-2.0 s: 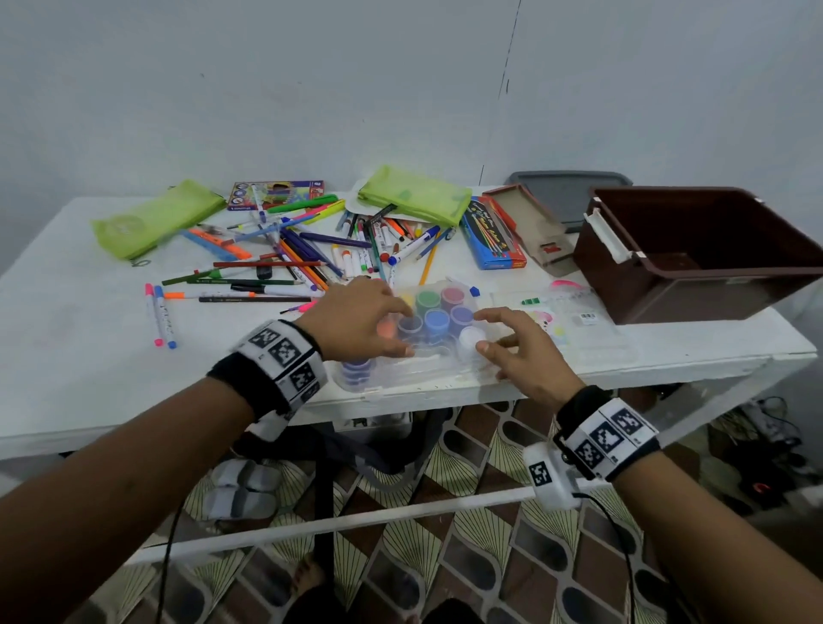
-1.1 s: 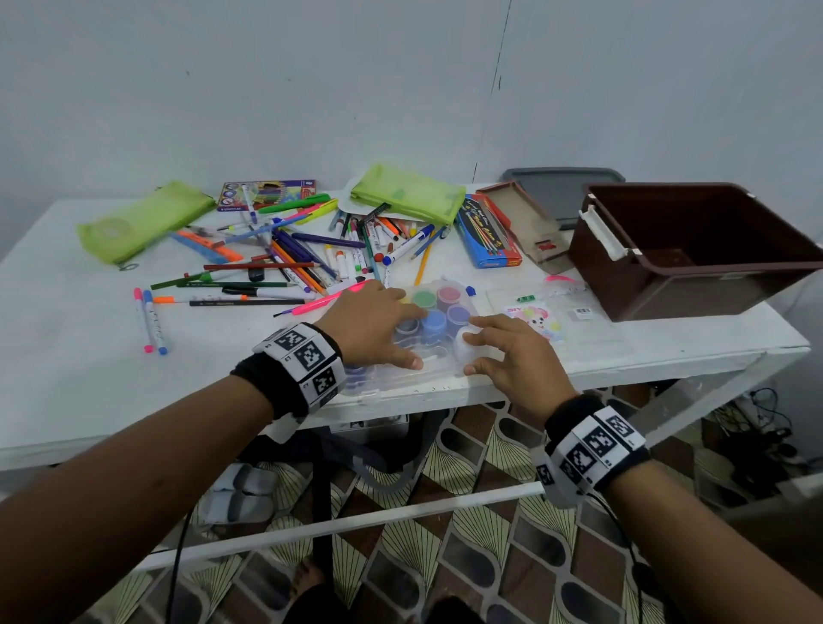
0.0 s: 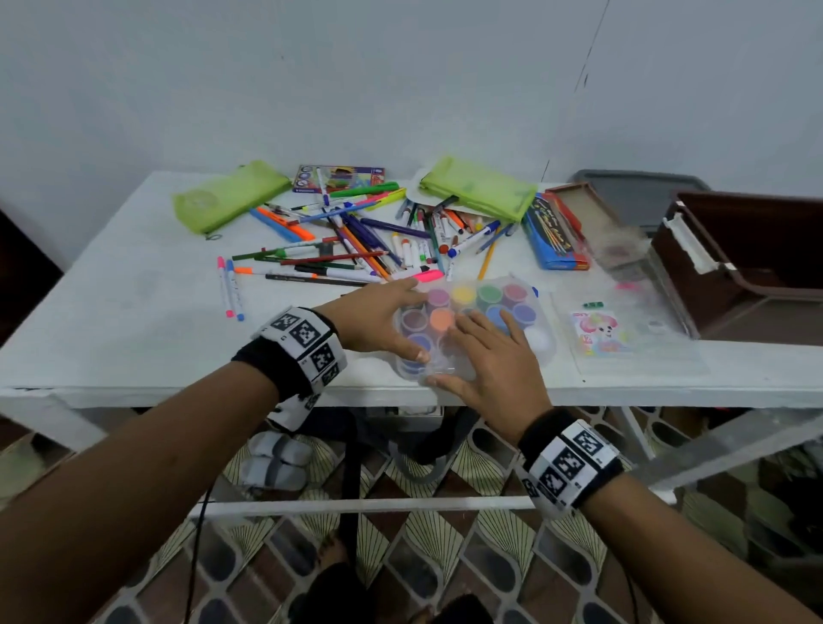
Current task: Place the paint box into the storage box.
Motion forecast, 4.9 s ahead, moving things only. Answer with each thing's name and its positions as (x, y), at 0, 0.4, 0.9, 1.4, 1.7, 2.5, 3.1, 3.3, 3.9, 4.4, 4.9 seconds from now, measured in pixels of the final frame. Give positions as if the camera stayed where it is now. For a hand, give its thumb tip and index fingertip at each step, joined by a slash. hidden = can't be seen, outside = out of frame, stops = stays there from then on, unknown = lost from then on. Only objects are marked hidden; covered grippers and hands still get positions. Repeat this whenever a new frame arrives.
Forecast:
clear plastic paint box: (469, 329) (471, 327) (464, 326) (465, 329) (466, 328) (485, 257) (770, 168) (812, 189) (784, 255) (758, 277) (753, 284)
left hand: (428, 354)/(435, 293) (426, 355)/(432, 292) (425, 354)/(429, 294) (427, 354)/(429, 296) (423, 325)/(428, 299) (426, 252)/(429, 224) (704, 143)/(684, 127) (775, 173)/(733, 155) (710, 200)/(706, 184) (683, 200)/(683, 190) (685, 200)/(676, 200)
right hand: (430, 376)/(453, 334) (429, 375)/(446, 342) (469, 353)/(473, 321) (469, 384)/(475, 364) (478, 370)/(478, 348) (530, 263)/(531, 217) outside outside outside/(815, 228) (787, 246)/(785, 241) (735, 256)/(713, 253)

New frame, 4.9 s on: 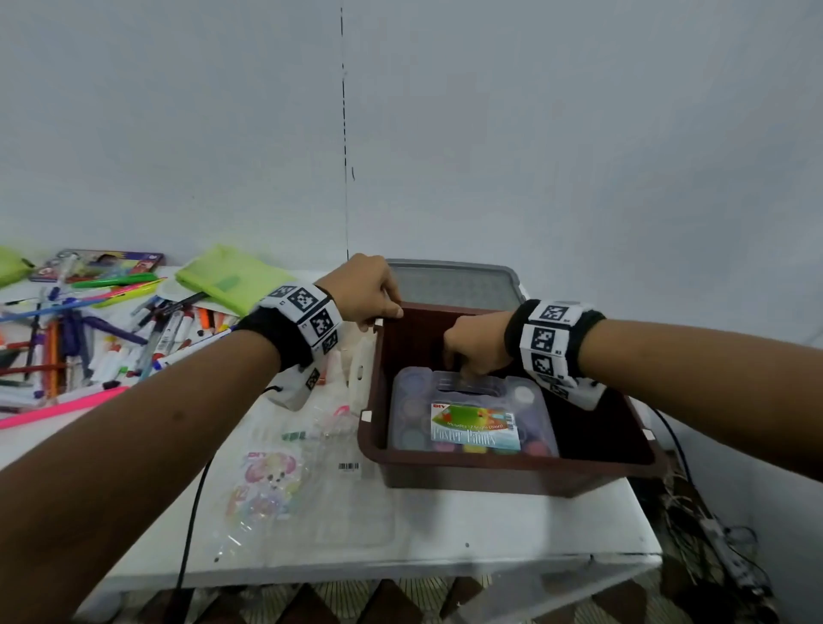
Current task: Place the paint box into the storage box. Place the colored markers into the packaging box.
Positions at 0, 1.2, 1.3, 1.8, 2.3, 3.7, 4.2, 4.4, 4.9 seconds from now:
clear plastic marker tray: hidden hidden hidden hidden hidden (229, 417) (125, 395) (92, 442) (113, 464)
left hand: (399, 313)/(396, 311) (400, 314)/(396, 310) (401, 313)/(395, 310) (389, 310)/(389, 309) (321, 342)/(324, 337) (146, 450)/(166, 426) (51, 379)/(78, 373) (32, 415)/(45, 408) outside
right hand: (464, 376)/(454, 368) (432, 425)/(396, 360) (429, 419)/(399, 356) (419, 360)/(409, 345) (351, 338)/(356, 338) (172, 550)/(195, 478) (128, 439)/(86, 412) (134, 493)/(71, 487) (140, 472)/(151, 430)

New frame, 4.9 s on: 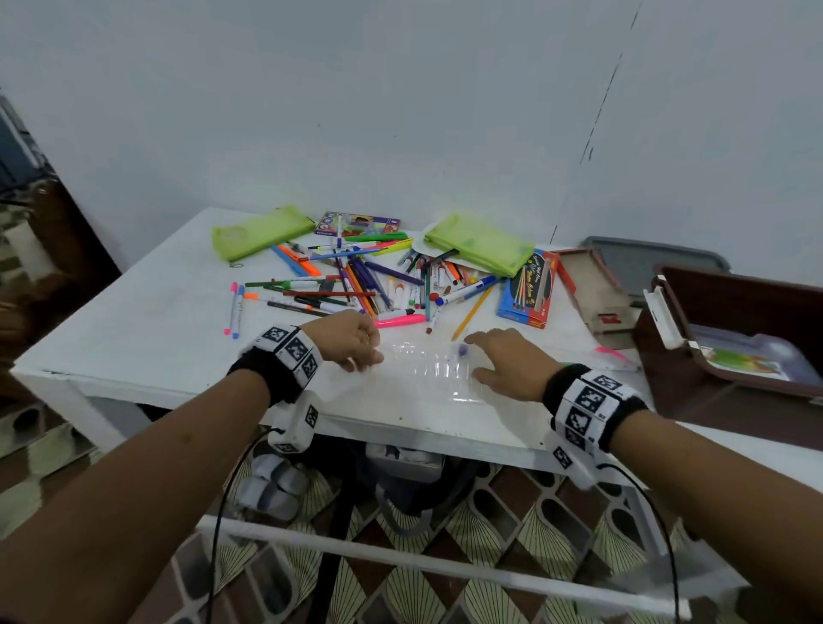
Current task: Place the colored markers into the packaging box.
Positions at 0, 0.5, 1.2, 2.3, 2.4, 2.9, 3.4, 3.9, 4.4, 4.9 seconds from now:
clear plastic marker tray: (424, 369) (462, 323) (469, 286) (435, 377) (433, 377) (433, 394) stops
short white marker with black tip: hidden hidden hidden hidden hidden hidden (413, 307) (401, 297) (376, 340) (385, 367)
short white marker with blue tip: (464, 345) (464, 345) (464, 345) (464, 345) (464, 345) (465, 338) (456, 314) (443, 335) (423, 356) (420, 357)
left hand: (380, 357)/(373, 349) (424, 283)/(424, 300) (452, 266)/(475, 260) (388, 342)/(385, 347) (386, 345)/(384, 349) (386, 311)/(385, 314) (398, 307)/(420, 301) (392, 306)/(409, 298) (379, 327)/(391, 320) (381, 348)/(391, 351)
right hand: (472, 372)/(466, 344) (507, 330)/(521, 335) (483, 234)/(484, 270) (496, 355)/(493, 353) (493, 354)/(490, 349) (476, 331)/(464, 328) (458, 312)/(466, 312) (436, 331)/(438, 326) (415, 353)/(418, 355) (410, 354)/(417, 355)

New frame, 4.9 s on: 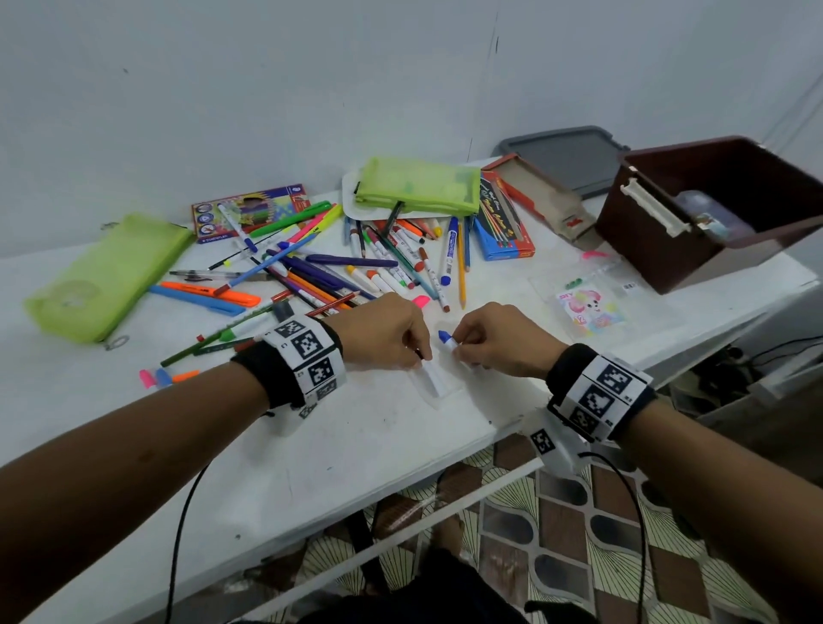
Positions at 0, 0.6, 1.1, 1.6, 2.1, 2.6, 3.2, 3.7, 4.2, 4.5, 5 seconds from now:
short white marker with blue tip: (451, 344) (444, 363) (440, 373) stops
short white marker with yellow tip: hidden hidden hidden hidden hidden hidden hidden (373, 261) (455, 342) (447, 362) (448, 368)
short white marker with white tip: hidden hidden hidden hidden hidden hidden hidden (414, 266) (482, 330) (475, 342) (470, 343)
left hand: (422, 360)/(431, 356) (426, 358)/(420, 342) (423, 357)/(419, 344) (429, 355)/(419, 347) (433, 357)/(419, 346) (367, 280)/(369, 287) (366, 269)/(337, 265) (369, 250)/(365, 243) (444, 322)/(442, 322) (443, 336)/(441, 335) (447, 348)/(446, 342)
right hand: (452, 348)/(453, 345) (448, 365)/(458, 371) (436, 359)/(439, 356) (433, 368)/(439, 357) (434, 369)/(437, 355) (413, 269)/(421, 281) (392, 292)/(400, 282) (411, 257)/(424, 271) (490, 337)/(494, 350) (478, 350)/(482, 360) (475, 352)/(481, 358)

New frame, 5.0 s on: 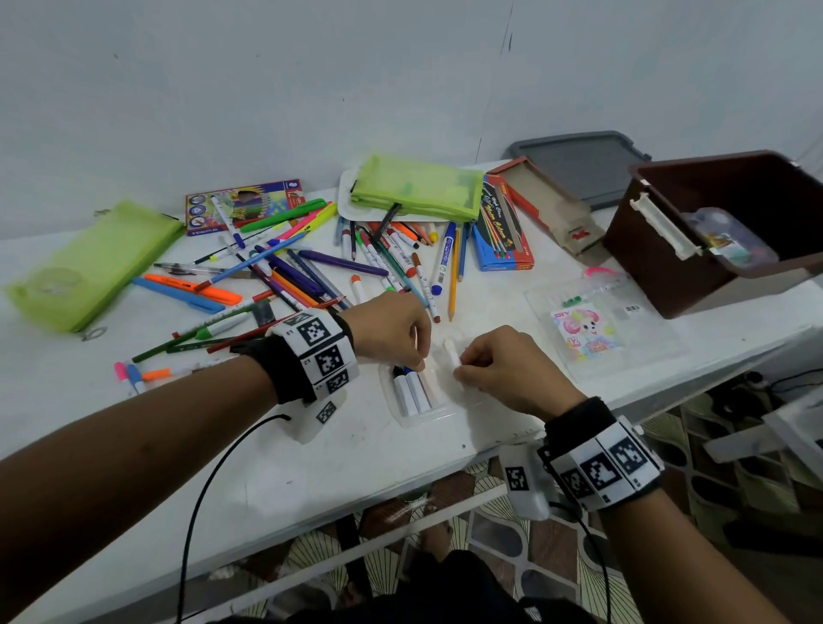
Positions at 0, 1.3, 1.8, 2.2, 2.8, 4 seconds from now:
short white marker with white tip: (454, 359) (439, 385) stops
short white marker with orange tip: (358, 288) (358, 288) (335, 277) (317, 268) (292, 256) (439, 349)
left hand: (426, 364)/(425, 357) (432, 367)/(425, 348) (359, 278)/(339, 290) (357, 275)/(330, 276) (294, 249)/(293, 259) (435, 336)/(436, 332)
right hand: (456, 370)/(461, 377) (439, 373)/(442, 376) (411, 270)/(423, 285) (380, 236)/(379, 245) (336, 253)/(342, 249) (469, 356)/(471, 355)

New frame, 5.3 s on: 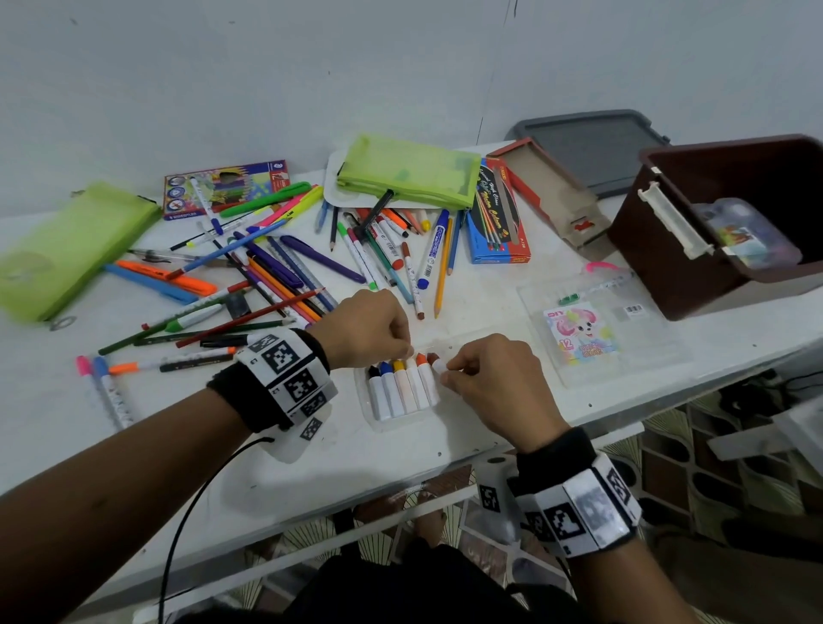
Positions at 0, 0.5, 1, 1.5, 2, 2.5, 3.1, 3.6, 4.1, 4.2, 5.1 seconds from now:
short white marker with light green tip: (193, 318) (193, 318) (193, 318) (186, 319) (179, 321) (185, 309) (194, 295) (220, 271) (358, 295) (399, 313) (452, 374)
short white marker with dark green tip: hidden hidden hidden hidden hidden hidden hidden (293, 221) (455, 313) (471, 331) (481, 349)
left hand: (413, 346)/(410, 348) (413, 346)/(409, 349) (412, 345)/(409, 346) (301, 302)/(305, 305) (170, 329)/(171, 327) (179, 312)/(173, 318) (168, 292)/(168, 297) (202, 252)/(205, 276) (365, 281)/(367, 285) (394, 291)/(394, 294) (444, 354)/(449, 351)
right hand: (437, 366)/(443, 368) (444, 369)/(442, 383) (435, 371)/(433, 359) (371, 284)/(381, 292) (260, 312)/(252, 309) (258, 263)/(267, 266) (235, 245)/(245, 235) (312, 239)/(306, 227) (451, 335)/(455, 326) (466, 353)/(471, 337) (478, 364)/(484, 351)

